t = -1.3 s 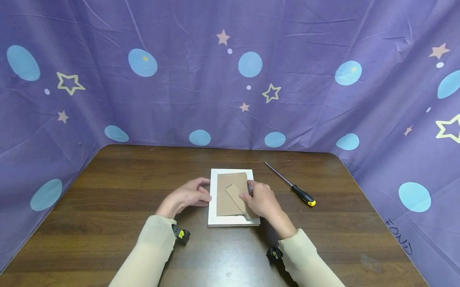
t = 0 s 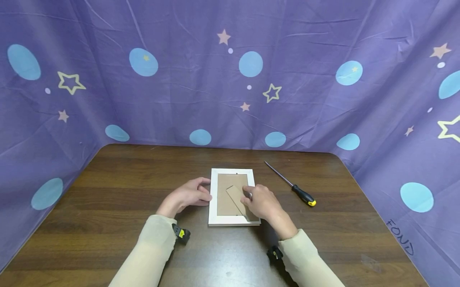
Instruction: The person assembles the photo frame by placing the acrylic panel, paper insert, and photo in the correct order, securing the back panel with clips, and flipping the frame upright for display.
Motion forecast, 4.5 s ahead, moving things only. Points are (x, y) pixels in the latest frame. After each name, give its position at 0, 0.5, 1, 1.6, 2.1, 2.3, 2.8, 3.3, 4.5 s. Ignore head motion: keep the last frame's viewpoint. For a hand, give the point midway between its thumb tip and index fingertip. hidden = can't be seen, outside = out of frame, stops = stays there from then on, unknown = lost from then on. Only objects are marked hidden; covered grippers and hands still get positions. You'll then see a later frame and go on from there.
black and yellow screwdriver: (294, 187) (294, 187) (294, 187) (293, 187) (286, 180) (282, 182) (277, 182) (276, 182) (274, 180)
right hand: (237, 193) (257, 180) (288, 180) (291, 190) (282, 183) (276, 184) (271, 184) (271, 184) (268, 181)

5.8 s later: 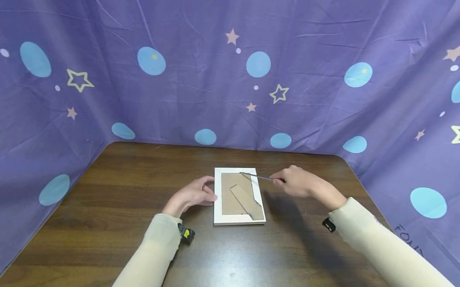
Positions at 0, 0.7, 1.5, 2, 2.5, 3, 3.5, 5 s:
black and yellow screwdriver: (275, 180) (274, 182) (270, 185) (269, 185) (269, 187) (266, 188) (268, 187) (265, 192)
right hand: (267, 180) (264, 183) (261, 184) (260, 187) (261, 189) (260, 190) (260, 189) (261, 196)

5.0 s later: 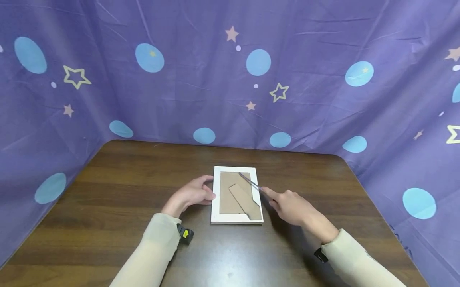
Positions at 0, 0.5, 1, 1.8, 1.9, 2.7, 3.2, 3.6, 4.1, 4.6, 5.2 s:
black and yellow screwdriver: (264, 192) (265, 195) (259, 199) (256, 197) (256, 196) (257, 198) (258, 199) (260, 202) (260, 206) (261, 210) (267, 202)
right hand: (260, 196) (256, 198) (250, 202) (249, 199) (249, 198) (251, 201) (252, 203) (255, 205) (254, 209) (253, 212) (262, 206)

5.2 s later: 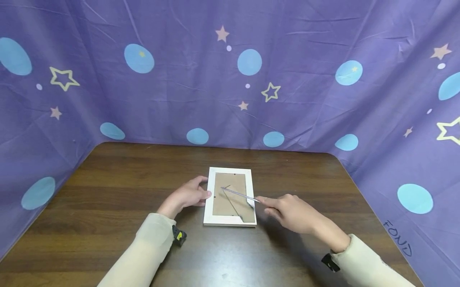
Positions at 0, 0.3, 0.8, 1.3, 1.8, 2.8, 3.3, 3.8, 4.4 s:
black and yellow screwdriver: (260, 202) (274, 205) (282, 213) (280, 213) (278, 213) (275, 209) (274, 209) (272, 209) (272, 214)
right hand: (255, 206) (266, 206) (284, 217) (282, 218) (280, 217) (272, 210) (273, 211) (271, 212) (274, 219)

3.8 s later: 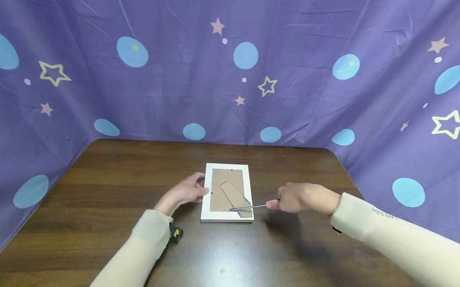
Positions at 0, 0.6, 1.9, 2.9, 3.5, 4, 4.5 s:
black and yellow screwdriver: (269, 205) (270, 210) (277, 203) (276, 201) (275, 199) (273, 196) (270, 193)
right hand: (268, 208) (272, 215) (274, 208) (272, 206) (271, 204) (274, 202) (275, 197)

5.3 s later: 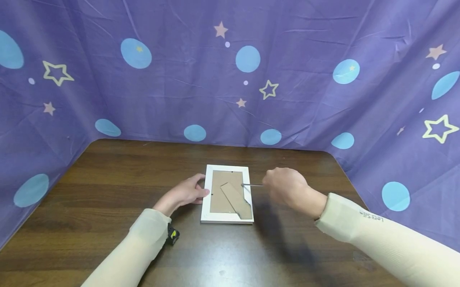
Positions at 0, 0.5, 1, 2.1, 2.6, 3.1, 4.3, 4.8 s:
black and yellow screwdriver: (268, 186) (269, 186) (271, 189) (294, 172) stops
right hand: (272, 188) (273, 188) (270, 193) (289, 174) (288, 173) (275, 166) (239, 191) (238, 191)

